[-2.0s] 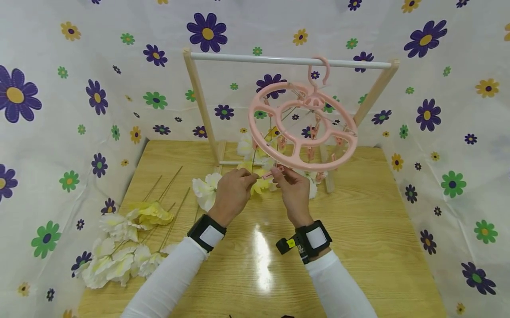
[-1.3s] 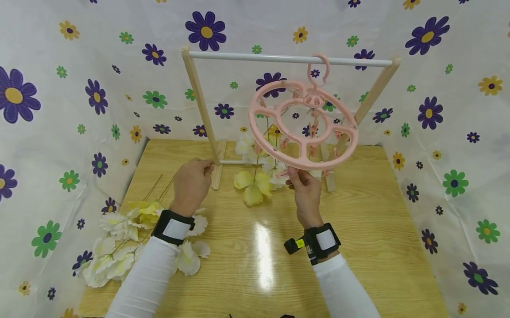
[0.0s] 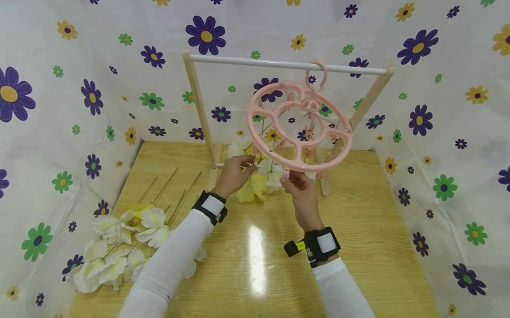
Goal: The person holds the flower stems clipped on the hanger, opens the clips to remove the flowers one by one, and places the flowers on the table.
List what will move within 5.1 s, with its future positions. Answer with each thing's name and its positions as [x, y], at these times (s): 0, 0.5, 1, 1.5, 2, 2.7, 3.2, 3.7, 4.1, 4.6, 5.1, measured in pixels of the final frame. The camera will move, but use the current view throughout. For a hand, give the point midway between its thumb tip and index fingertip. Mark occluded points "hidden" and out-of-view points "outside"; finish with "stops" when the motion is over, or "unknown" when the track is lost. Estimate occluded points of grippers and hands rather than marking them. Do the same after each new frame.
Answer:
yellow artificial flower: [252, 185] [253, 202] [250, 214] [223, 197] [219, 204] [190, 227] [186, 236] [191, 217] stops
yellow artificial flower: [254, 150] [254, 150] [254, 150] [254, 150] [254, 150] [254, 150] [254, 150] [254, 150] [275, 200] [263, 215] [269, 236]
left hand: [249, 162] [248, 168] [251, 180] [254, 184] [253, 185] [189, 175] [181, 182] [233, 172] [265, 172] [264, 185] [275, 196]
right hand: [274, 173] [271, 179] [254, 191] [258, 169] [261, 166] [279, 171] [302, 169] [318, 164] [321, 163] [307, 175] [276, 173]

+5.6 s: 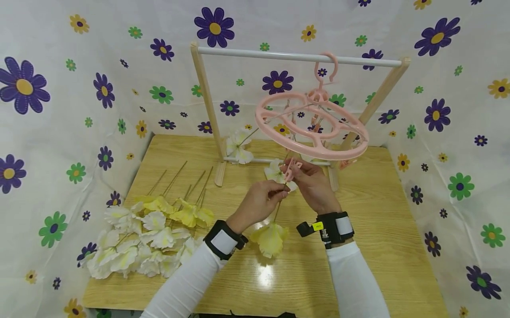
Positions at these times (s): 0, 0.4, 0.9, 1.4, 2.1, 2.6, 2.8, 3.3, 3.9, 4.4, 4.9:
yellow artificial flower: [269, 238] [249, 227] [168, 187] [154, 195] [139, 186] stops
white artificial flower: [239, 148] [239, 148] [239, 148] [239, 148] [239, 148] [229, 154] [227, 151] [230, 167] [224, 184] [221, 190] [210, 182]
left hand: [279, 191] [260, 182] [158, 136] [141, 154] [196, 147] [251, 150] [253, 154] [255, 165] [261, 177] [263, 177] [243, 165]
right hand: [281, 170] [285, 164] [299, 164] [301, 163] [300, 165] [302, 164] [302, 163] [294, 167] [270, 172] [272, 165] [277, 164]

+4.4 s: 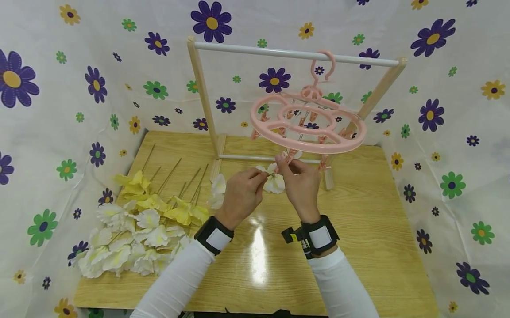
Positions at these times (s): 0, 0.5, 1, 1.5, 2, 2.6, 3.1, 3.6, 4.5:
white artificial flower: [218, 188] [207, 180] [176, 167] [168, 195] [158, 189] stops
white artificial flower: [272, 179] [272, 179] [272, 179] [272, 179] [272, 179] [278, 181] [283, 193] [282, 219] [263, 232]
left hand: [259, 176] [239, 164] [157, 121] [146, 137] [171, 148] [270, 166] [282, 171] [282, 175] [278, 184]
right hand: [268, 163] [274, 163] [283, 164] [298, 160] [295, 161] [283, 162] [274, 163] [267, 170] [284, 152]

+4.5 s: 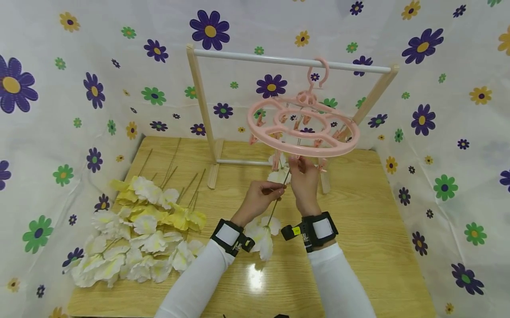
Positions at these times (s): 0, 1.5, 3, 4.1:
pink round clip hanger: [303, 125] [313, 132] [308, 132] [307, 132]
white artificial flower: [262, 235] [199, 205] [179, 169] [179, 169]
white artificial flower: [278, 172] [278, 172] [284, 183] [265, 227]
left hand: [275, 187] [196, 159] [270, 159] [274, 181]
right hand: [282, 155] [311, 160] [302, 161] [277, 163]

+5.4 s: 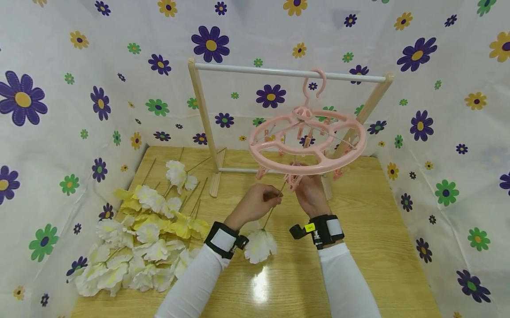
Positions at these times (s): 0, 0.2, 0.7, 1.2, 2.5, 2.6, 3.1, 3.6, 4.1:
pink round clip hanger: [308, 140] [308, 139] [309, 141] [310, 142] [304, 130] stops
white artificial flower: [260, 244] [259, 244] [254, 244] [236, 243] [196, 194] [196, 192] [194, 189] [196, 198] hidden
left hand: [273, 196] [272, 197] [269, 201] [249, 200] [195, 153] [195, 151] [193, 150] [194, 160] unknown
right hand: [283, 165] [283, 166] [287, 165] [296, 165] [291, 186] [292, 192] [299, 207] [301, 212] unknown

